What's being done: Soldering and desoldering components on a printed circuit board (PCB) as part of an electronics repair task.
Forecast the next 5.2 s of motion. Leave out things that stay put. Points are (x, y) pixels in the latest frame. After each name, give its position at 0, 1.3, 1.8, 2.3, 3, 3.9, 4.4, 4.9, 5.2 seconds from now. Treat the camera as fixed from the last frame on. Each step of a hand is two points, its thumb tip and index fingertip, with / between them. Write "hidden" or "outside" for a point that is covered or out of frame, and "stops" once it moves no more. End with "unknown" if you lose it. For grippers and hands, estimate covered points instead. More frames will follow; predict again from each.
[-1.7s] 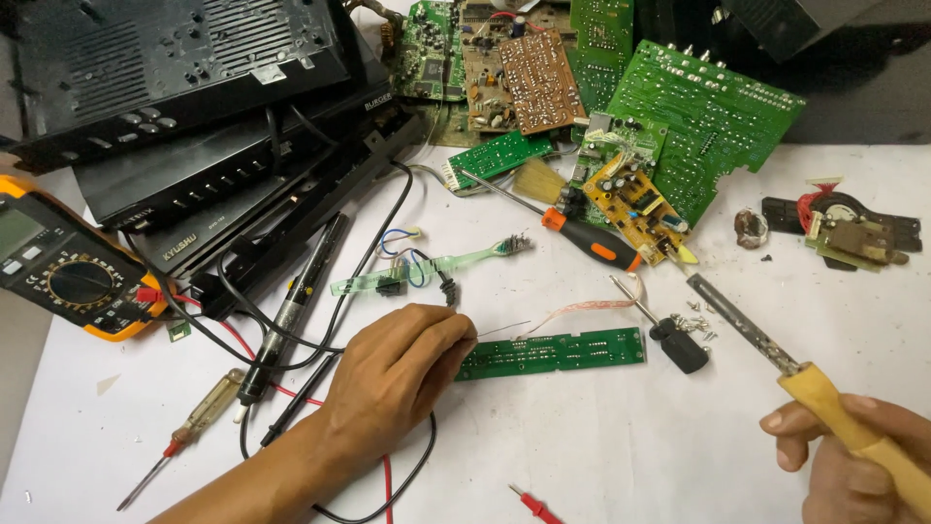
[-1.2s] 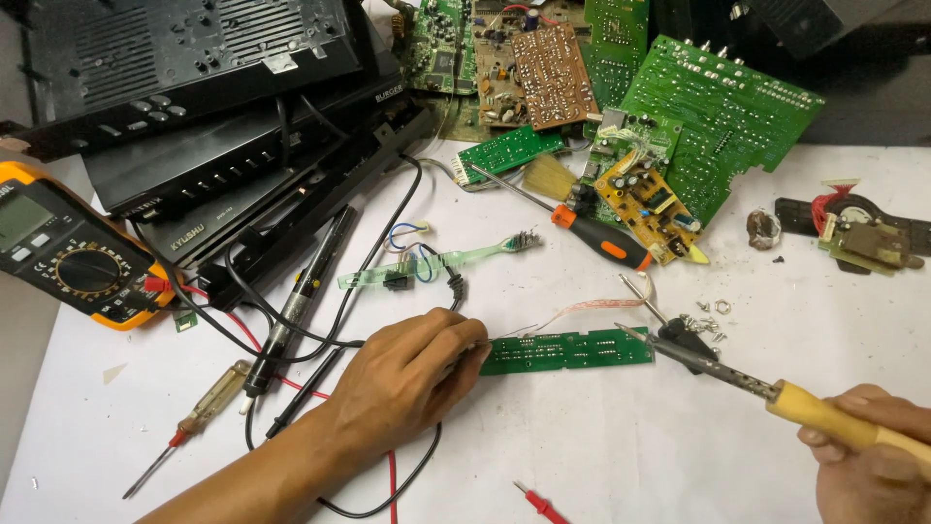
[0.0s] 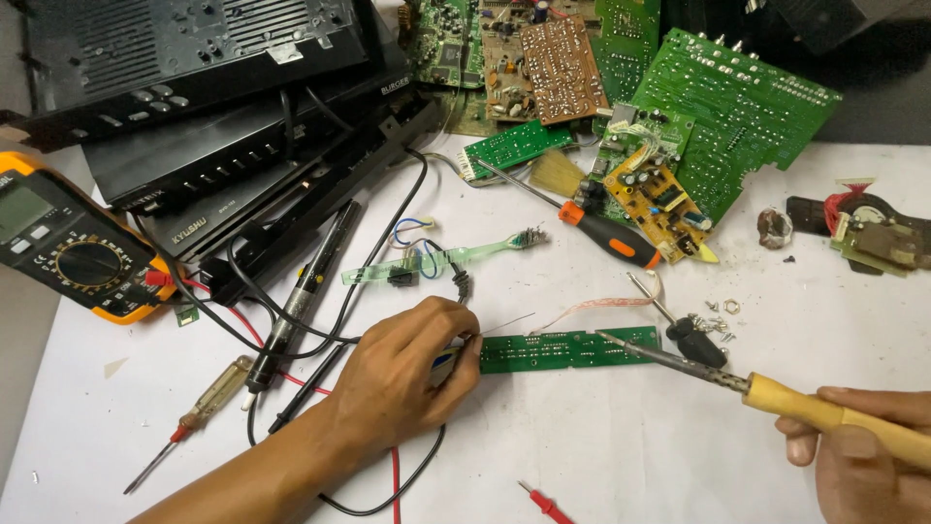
soldering iron with wooden handle: (761, 392) (801, 381) (844, 354) (927, 318) (875, 336) (764, 379) (707, 402) stops
long narrow green circuit board with ribbon cable: (556, 351) (556, 351) (556, 351) (556, 351) (560, 358) (497, 374) (493, 368) (481, 361) (482, 361)
solder wire: (492, 327) (497, 332) (499, 333) (502, 336) hidden (501, 372) (517, 367) stops
left hand: (480, 337)/(474, 337) (482, 341)/(476, 338) (481, 343)/(478, 340) (481, 346)/(481, 342) (520, 380)/(536, 334) (494, 376)/(484, 379) (498, 383)/(505, 367) (507, 376)/(510, 379) (508, 373)/(505, 380)
right hand: (854, 422)/(825, 391) (905, 403)/(861, 389) outside/(914, 360) outside outside (885, 384)/(838, 386) (805, 418)/(779, 401) (805, 410)/(785, 401) (799, 407)/(780, 401)

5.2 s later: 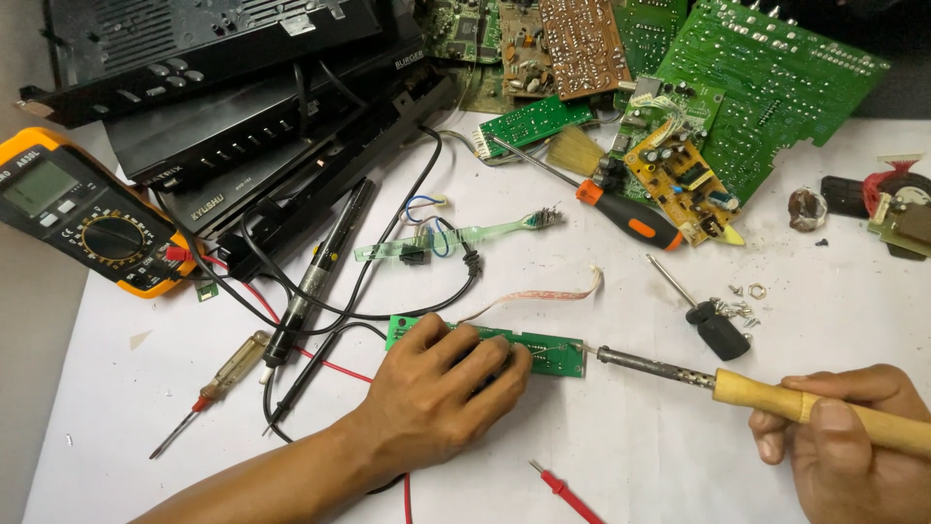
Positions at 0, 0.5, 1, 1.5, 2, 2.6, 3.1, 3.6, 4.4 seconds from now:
soldering iron with wooden handle: (729, 387) (726, 385) (724, 387) (723, 390) (735, 385) (721, 397) (721, 405) stops
right hand: (826, 396)/(806, 390) (824, 394)/(800, 387) (820, 399)/(802, 387) (821, 404)/(805, 395) (838, 409)/(814, 390) (822, 426)/(801, 403) (801, 418)/(761, 443) (801, 415)/(757, 436) (794, 419)/(754, 444)

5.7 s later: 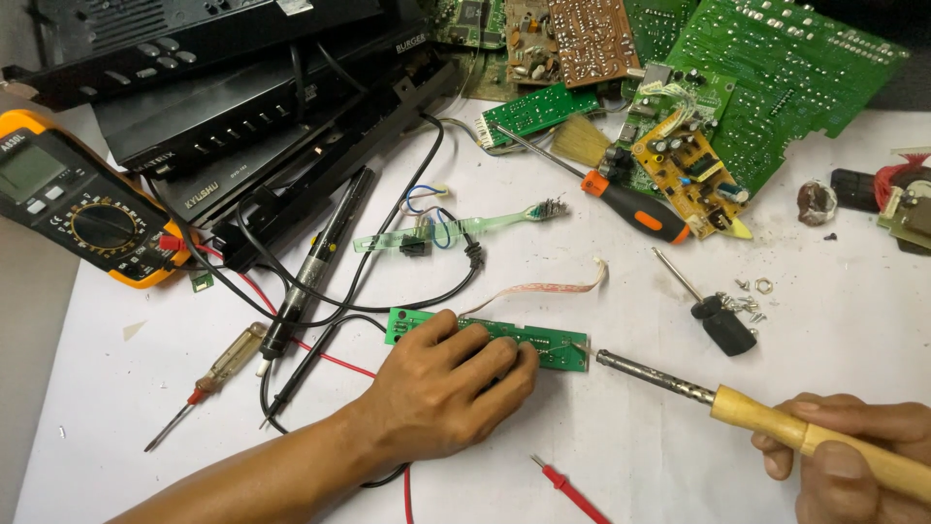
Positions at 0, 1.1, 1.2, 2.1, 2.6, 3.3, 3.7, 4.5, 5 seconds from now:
soldering iron with wooden handle: (727, 405) (733, 408) (733, 408) (725, 429) (716, 429) (714, 425) (723, 427) (715, 425) (729, 424)
right hand: (809, 411)/(766, 435) (811, 411)/(772, 443) (812, 413)/(770, 445) (813, 491)/(802, 443) (786, 492)/(782, 440) (790, 481)/(781, 441) (804, 488)/(797, 443) (791, 485)/(784, 440) (813, 490)/(805, 438)

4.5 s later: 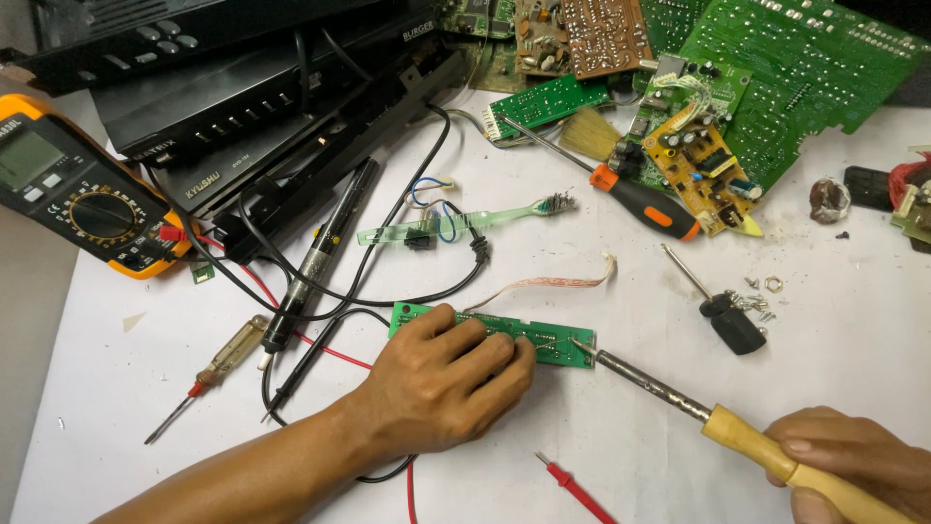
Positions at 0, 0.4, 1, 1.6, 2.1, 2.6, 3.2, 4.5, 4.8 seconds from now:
soldering iron with wooden handle: (722, 425) (735, 425) (723, 424) (739, 417) (915, 346) outside outside hidden outside
left hand: (528, 348)/(520, 355) (529, 346)/(518, 354) (528, 346)/(519, 355) (528, 349)/(521, 355) (527, 364)/(522, 356) (527, 370)/(522, 359) (527, 367)/(522, 359) (529, 357)/(518, 357) (527, 352)/(516, 355)
right hand: (797, 487)/(791, 441) (819, 493)/(812, 440) (830, 500)/(794, 438) (837, 494)/(819, 435) unknown

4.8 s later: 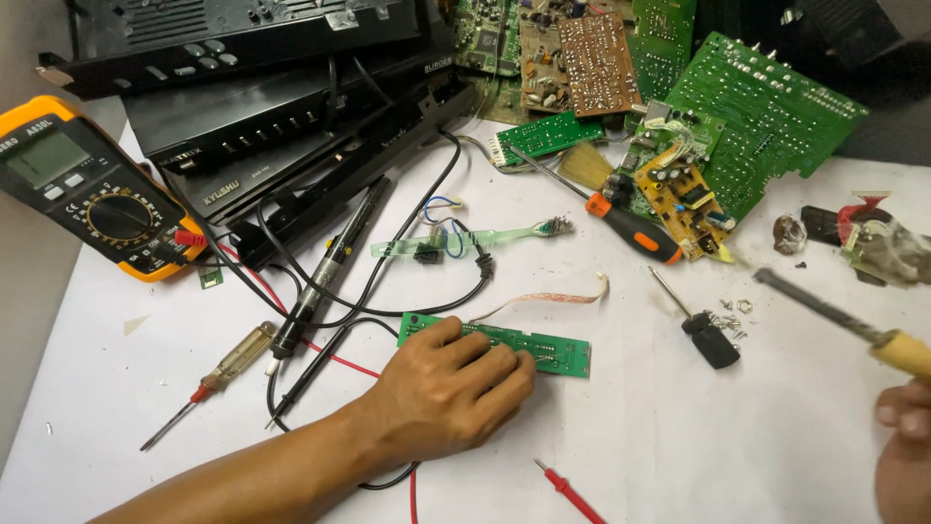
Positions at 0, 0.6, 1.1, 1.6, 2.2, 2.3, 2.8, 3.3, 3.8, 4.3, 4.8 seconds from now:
soldering iron with wooden handle: (892, 346) (727, 441) (703, 466) (692, 464) (686, 469) (686, 471) (682, 474) stops
right hand: (884, 416)/(894, 426) (783, 489)/(771, 459) (743, 491)/(780, 510) (732, 493)/(765, 518) (725, 501)/outside (724, 504)/outside (726, 499)/outside (721, 497)/outside (717, 497)/outside (719, 496)/outside (719, 499)/outside

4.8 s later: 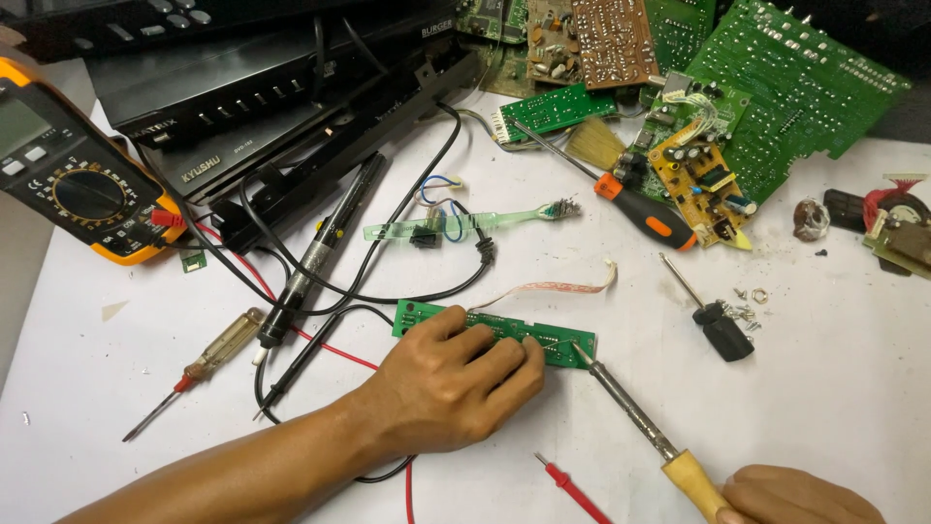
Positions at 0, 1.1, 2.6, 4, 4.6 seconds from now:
right hand: (724, 491)/outside (724, 500)/outside (725, 504)/outside (721, 512)/outside (727, 493)/(724, 507)

